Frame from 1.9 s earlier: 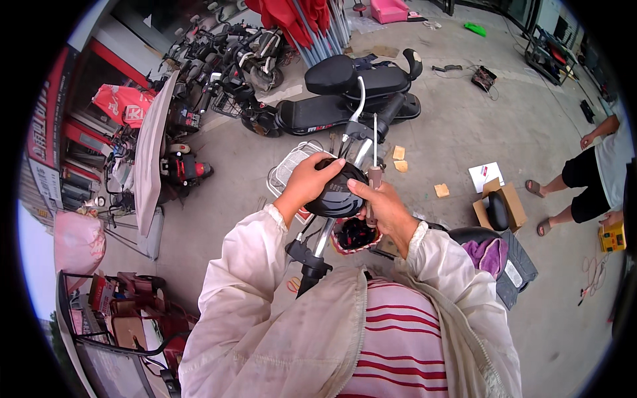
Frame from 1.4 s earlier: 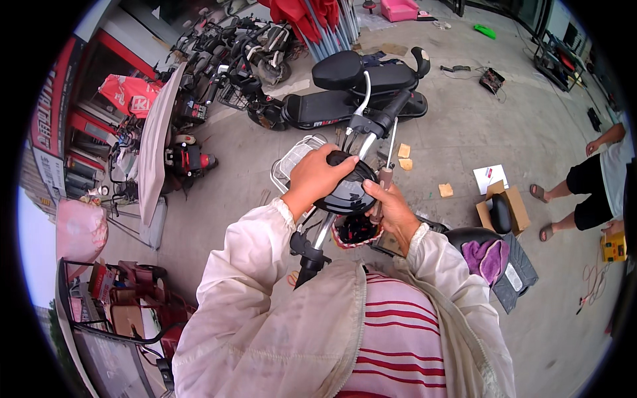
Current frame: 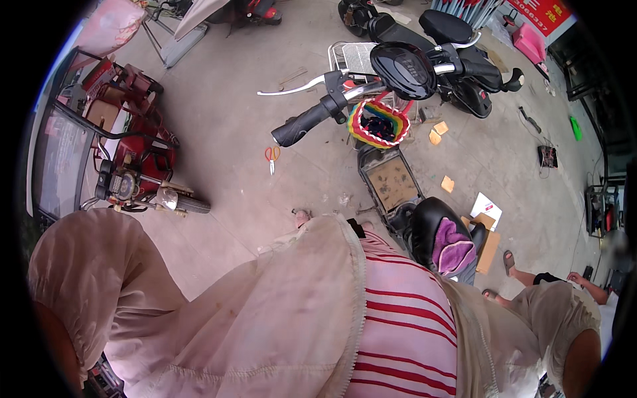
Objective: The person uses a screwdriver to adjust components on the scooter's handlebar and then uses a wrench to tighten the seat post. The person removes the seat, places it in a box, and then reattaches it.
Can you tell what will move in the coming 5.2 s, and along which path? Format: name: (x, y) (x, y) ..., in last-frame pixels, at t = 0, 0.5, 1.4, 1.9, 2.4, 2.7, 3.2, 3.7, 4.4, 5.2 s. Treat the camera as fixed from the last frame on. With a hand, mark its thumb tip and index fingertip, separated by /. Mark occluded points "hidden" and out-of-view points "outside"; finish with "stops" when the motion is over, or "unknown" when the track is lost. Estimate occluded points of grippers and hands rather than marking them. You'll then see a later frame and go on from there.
brown-handled screwdriver: hidden hidden (445, 231) (332, 258) (351, 349) (378, 375) (430, 386) (482, 377) (519, 364) hidden
purple cloth: (453, 247) (453, 247) (448, 234) (315, 255) (343, 306) (377, 341) (460, 359) (497, 360) (522, 314) (543, 263)

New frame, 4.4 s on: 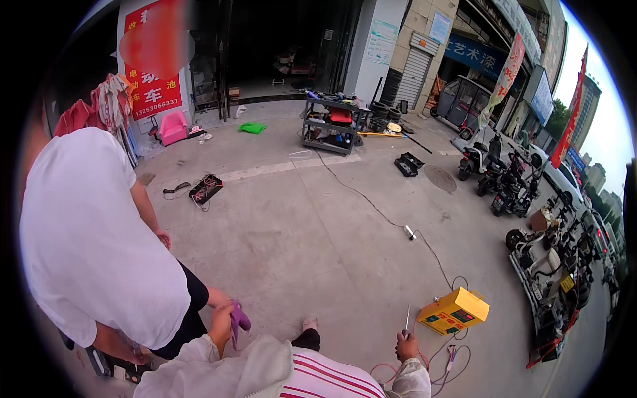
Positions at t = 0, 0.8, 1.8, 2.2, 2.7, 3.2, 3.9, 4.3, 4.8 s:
brown-handled screwdriver: (406, 328) hidden (370, 134) (357, 114) stops
purple cloth: (239, 320) (264, 243) (281, 177) (301, 174) (327, 172) hidden hidden hidden (325, 85)
silver ring wrench: hidden hidden hidden hidden hidden hidden (346, 113) (347, 104) (350, 95)
left hand: (231, 307)/(234, 302) (260, 252)/(258, 253) (296, 195)/(294, 196) (309, 195)/(310, 198) (321, 174)/(322, 179) (349, 166)/(350, 171) (361, 169)/(362, 175) (342, 144)/(341, 150) (324, 82)/(319, 84)
right hand: (396, 335)/(397, 338) (402, 258)/(403, 261) (371, 141)/(371, 143) (356, 122)/(357, 121) (352, 115)/(351, 112) (346, 119)/(346, 117) (347, 115)/(346, 116) (350, 103)/(350, 103) (357, 91)/(358, 92)

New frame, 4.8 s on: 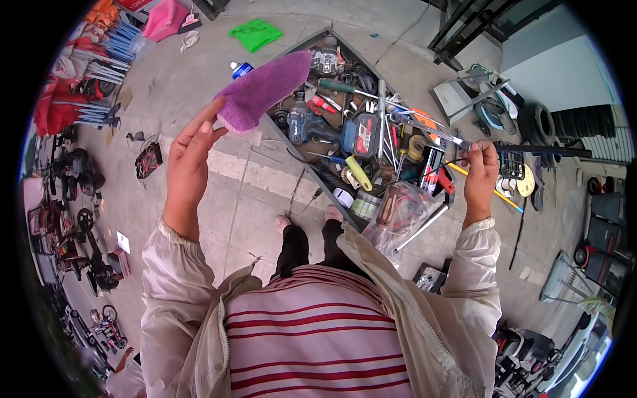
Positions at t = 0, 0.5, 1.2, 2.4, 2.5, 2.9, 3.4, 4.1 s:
purple cloth: (264, 90) (322, 77) hidden hidden hidden hidden hidden hidden
silver ring wrench: (438, 134) (328, 187) (169, 236) (88, 234) (80, 220) (73, 206) (71, 234) (88, 264)
left hand: (207, 119)/(220, 98) (290, 207)/(289, 187) (180, 283)/(184, 274) (123, 288)/(125, 284) (106, 280)/(108, 277) (95, 268)/(97, 265) (93, 265)/(94, 263) (91, 272)/(91, 275)
right hand: (473, 143)/(471, 150) (391, 172)/(379, 177) (165, 233)/(172, 242) (89, 233)/(93, 235) (80, 221)/(84, 223) (74, 209)/(77, 210) (73, 238)/(75, 238) (86, 269)/(86, 269)

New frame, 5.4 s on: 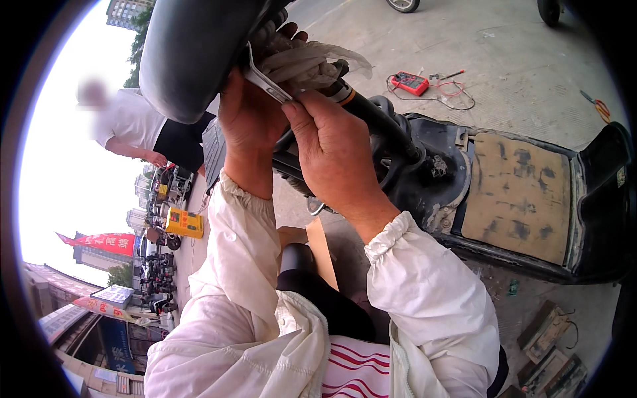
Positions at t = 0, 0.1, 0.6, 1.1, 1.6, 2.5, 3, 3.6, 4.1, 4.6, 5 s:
silver ring wrench: (289, 102) (285, 106) (306, 92) (343, 93) (338, 118) (417, 101) (436, 92) (403, 107) (420, 104) (363, 117) (481, 36)
left hand: (226, 66)/(271, 26) (231, 65)/(268, 26) (246, 55)/(276, 28) (258, 62)/(287, 39) (282, 63)/(294, 43) unknown
right hand: (291, 107)/(291, 105) (286, 116)/(288, 119) (311, 98)/(328, 114) (356, 99)/(367, 106) (339, 123)/(342, 155) (408, 99)/(452, 159) (419, 88)/(477, 144) (391, 111)/(415, 160) (412, 107)/(456, 165) (359, 117)/(357, 158) (468, 26)/(539, 73)

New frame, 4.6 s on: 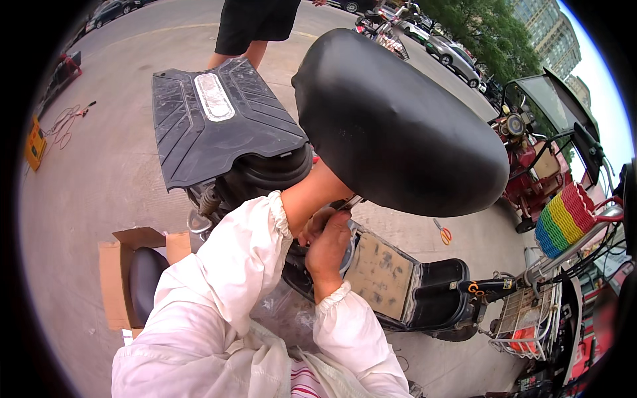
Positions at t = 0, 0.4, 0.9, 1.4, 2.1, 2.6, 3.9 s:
silver ring wrench: (345, 207) (444, 228) (324, 202) (336, 204) (383, 226) (427, 231) (425, 228)
left hand: (382, 167)/(388, 144) (390, 171)/(393, 150) (366, 162)/(369, 143) (361, 162)/(363, 148) (395, 172)/(398, 162) (394, 168)/(394, 159) (347, 139)/(345, 119)
right hand: (349, 209)/(314, 225) (448, 229)/(451, 250) (323, 206)/(289, 216) (336, 205)/(307, 221) (381, 235)/(352, 257) (422, 235)/(420, 257) (428, 235)/(431, 255)

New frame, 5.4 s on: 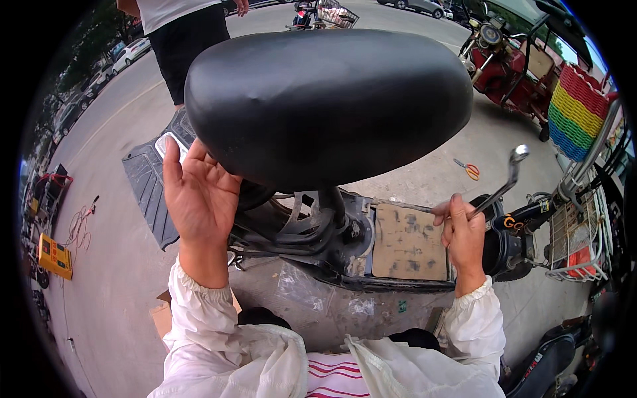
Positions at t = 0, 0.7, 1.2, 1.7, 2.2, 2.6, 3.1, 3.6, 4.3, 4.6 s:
silver ring wrench: (493, 197) (485, 80) (490, 47) (425, 192) (389, 233) (319, 253) (324, 268) (332, 282) (429, 216) (506, 228)
worn black scooter seat: (326, 104) (333, 93) (152, 244) (97, 341) (110, 327) (110, 327) (110, 327) (110, 327) hidden hidden
new black scooter seat: (200, 332) (200, 332) (200, 332) (200, 332) (200, 332) (191, 312) (178, 308) (169, 308) (51, 114) (251, 4)
left hand: (174, 123)/(225, 101) (211, 35)/(258, 39) unknown
right hand: (452, 198)/(436, 210) (459, 68)/(452, 78) outside (395, 199)/(364, 203) (361, 248)/(339, 258) (289, 282)/(282, 291) (300, 290)/(294, 300) (305, 299)/(300, 307) (349, 234)/(308, 238) (454, 210)/(400, 215)

